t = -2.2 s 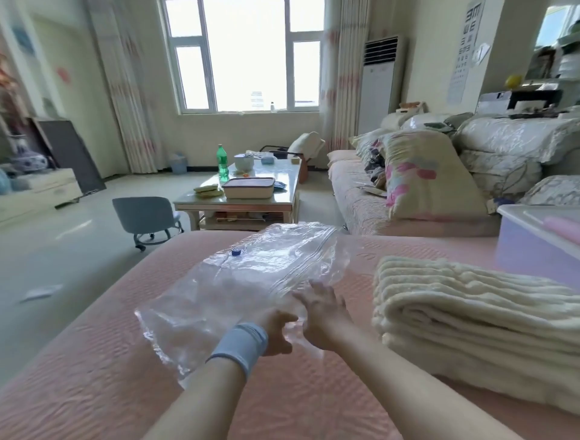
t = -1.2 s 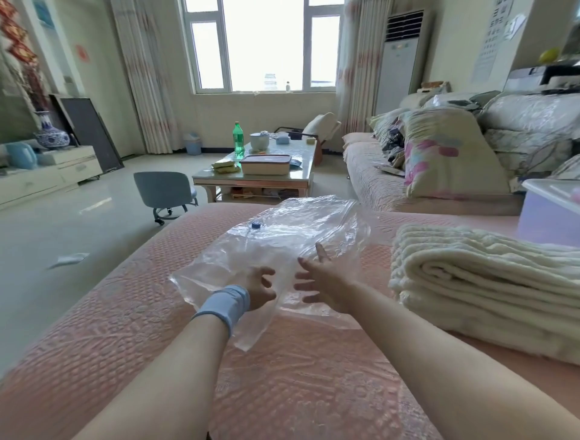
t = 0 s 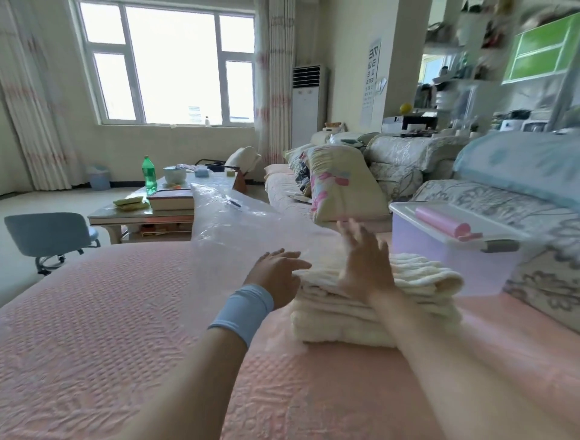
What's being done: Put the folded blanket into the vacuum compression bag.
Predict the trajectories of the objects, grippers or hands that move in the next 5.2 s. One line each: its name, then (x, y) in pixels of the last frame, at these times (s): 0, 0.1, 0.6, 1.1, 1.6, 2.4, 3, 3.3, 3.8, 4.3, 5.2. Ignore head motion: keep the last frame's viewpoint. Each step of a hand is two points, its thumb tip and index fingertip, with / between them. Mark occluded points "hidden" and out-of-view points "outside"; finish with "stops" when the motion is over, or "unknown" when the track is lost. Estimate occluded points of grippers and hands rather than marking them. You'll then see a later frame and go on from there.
clear plastic vacuum bag: (249, 249) (253, 248) (279, 237) (275, 226) (258, 229) (165, 321) (144, 327) (126, 328) (109, 327) (106, 317) (91, 317)
left hand: (296, 274)/(311, 258) (301, 270)/(315, 260) (281, 281)/(265, 212) (274, 265)/(245, 213) (201, 236)/(220, 211) (162, 345)/(154, 335) (125, 336)/(134, 318) (171, 368)/(163, 342) (234, 356)/(209, 358) (199, 336)/(200, 344) (138, 301)/(141, 277)
right hand: (339, 268)/(340, 222) (319, 290)/(306, 248) (359, 266)/(354, 262) (291, 273)/(281, 213) (264, 278)/(262, 246) (214, 333)/(214, 308) (216, 323)/(205, 308) (203, 363)/(210, 334) (244, 332)/(233, 313) (234, 327)/(235, 313) (226, 353)/(221, 362)

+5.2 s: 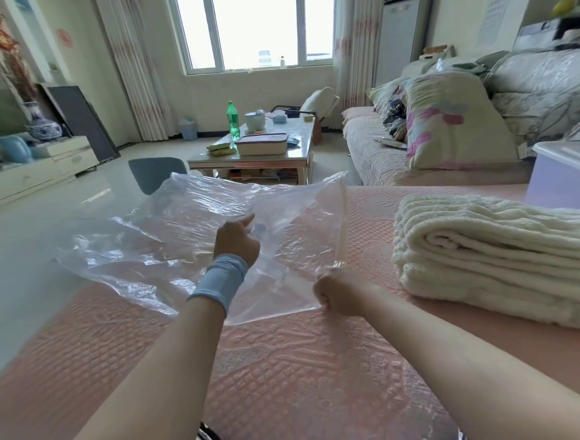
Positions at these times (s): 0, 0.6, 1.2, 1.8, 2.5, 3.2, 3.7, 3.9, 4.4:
clear plastic vacuum bag: (213, 245) (209, 275) (206, 266) (211, 261) (241, 254) (279, 250) (274, 249) (277, 253) (276, 243)
folded cream blanket: (489, 254) (489, 254) (489, 254) (489, 254) (522, 259) (524, 231) (487, 262) (475, 262) (462, 243)
left hand: (251, 235)/(252, 212) (304, 291)/(294, 253) (296, 225)/(303, 206) (310, 252)/(317, 202) (358, 229)/(361, 202) (383, 223)/(389, 198) (397, 223)/(396, 193) (394, 221)/(395, 210) (405, 190)/(405, 190)
right hand: (332, 296)/(327, 303) (324, 250)/(314, 238) (344, 239)/(323, 223) (328, 205)/(305, 218) (412, 275)/(435, 211) (443, 220)/(485, 179) (423, 281)/(418, 210) (457, 313)/(453, 220) (426, 229)/(410, 210)

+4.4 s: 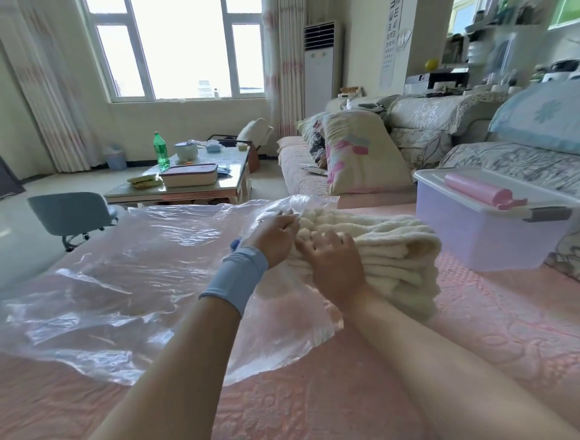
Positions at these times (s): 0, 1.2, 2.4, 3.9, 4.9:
clear plastic vacuum bag: (172, 286) (158, 286) (154, 297) (230, 250) (250, 254)
folded cream blanket: (358, 263) (250, 264) (219, 271) (268, 271) (279, 268)
left hand: (295, 222)/(298, 221) (290, 232)/(297, 222) (277, 232)/(282, 245) (277, 296)/(263, 242) (214, 316)/(236, 299)
right hand: (317, 256)/(303, 239) (282, 284)/(284, 270) (311, 241)/(307, 220) (315, 289)/(300, 243) (259, 306)/(249, 280)

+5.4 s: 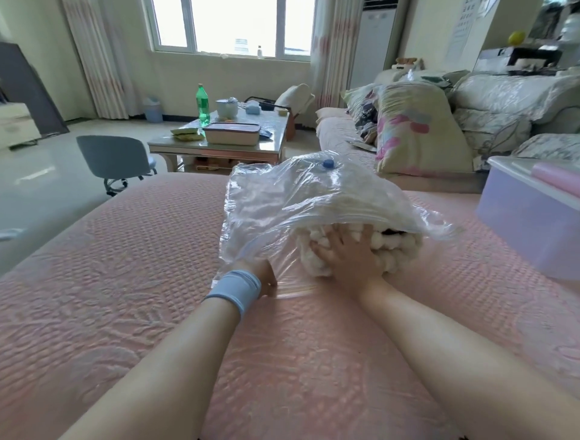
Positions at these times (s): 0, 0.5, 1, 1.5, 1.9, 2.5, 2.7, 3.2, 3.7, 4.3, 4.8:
clear plastic vacuum bag: (308, 213) (314, 210) (316, 213) (314, 219) (318, 206) (332, 141) (352, 80) outside outside outside outside
folded cream blanket: (353, 227) (360, 212) (360, 211) (357, 215) (357, 210) (369, 149) (401, 93) outside outside outside outside
left hand: (273, 293)/(273, 284) (305, 235)/(316, 225) (299, 252)/(305, 244) (303, 287)/(311, 267) (312, 240)/(305, 244) (341, 158)/(342, 166) (380, 80)/(378, 92) outside outside outside outside
right hand: (335, 274)/(320, 250) (334, 263)/(326, 245) (378, 267)/(360, 255) (347, 262)/(338, 254) (348, 262)/(350, 253) (382, 183)/(376, 189) (402, 119)/(396, 128) outside outside outside outside

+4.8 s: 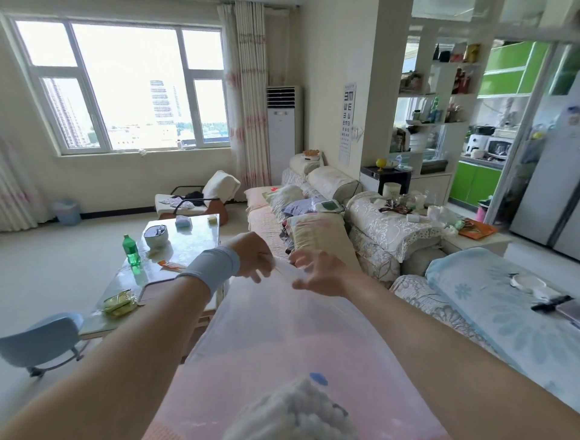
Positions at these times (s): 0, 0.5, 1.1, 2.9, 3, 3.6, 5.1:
clear plastic vacuum bag: (290, 354) (287, 338) (297, 333) outside outside outside outside
folded cream blanket: (290, 415) (297, 392) (278, 378) (238, 399) (238, 407) (234, 421) (296, 407)
left hand: (262, 256)/(261, 267) (269, 269)/(274, 273) (283, 280)/(291, 285) (254, 410)/(257, 411) (252, 415)/(254, 411) (253, 424)/(239, 405) outside/(294, 421)
right hand: (295, 283)/(293, 273) (293, 259)/(289, 225) (290, 266)/(287, 255) outside (288, 438)/(287, 439) (268, 413)/(258, 396) outside/(304, 420)

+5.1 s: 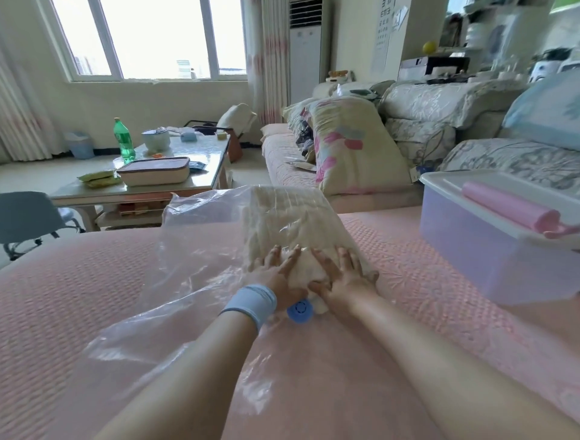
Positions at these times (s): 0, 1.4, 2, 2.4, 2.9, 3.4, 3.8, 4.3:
clear plastic vacuum bag: (267, 313) (374, 229) (374, 229) (374, 229) (374, 229) (374, 229) (374, 229) (280, 347)
pink hand pump: (512, 205) (493, 190) (530, 188) (528, 182) (525, 191) (525, 191) (525, 191) hidden
small sealing clip: hidden hidden hidden hidden (457, 223) (278, 337) outside hidden
left hand: (306, 289)/(298, 244) (513, 222)/(519, 204) (531, 205)/(537, 198) (532, 208)/(534, 209) (461, 232)/(455, 229) (277, 330)/(277, 332) outside/(149, 439) outside
right hand: (310, 280)/(315, 246) (532, 211)/(526, 190) (568, 199)/(562, 196) (554, 212)/(533, 197) (462, 224)/(453, 226) (285, 342)/(282, 340) outside outside

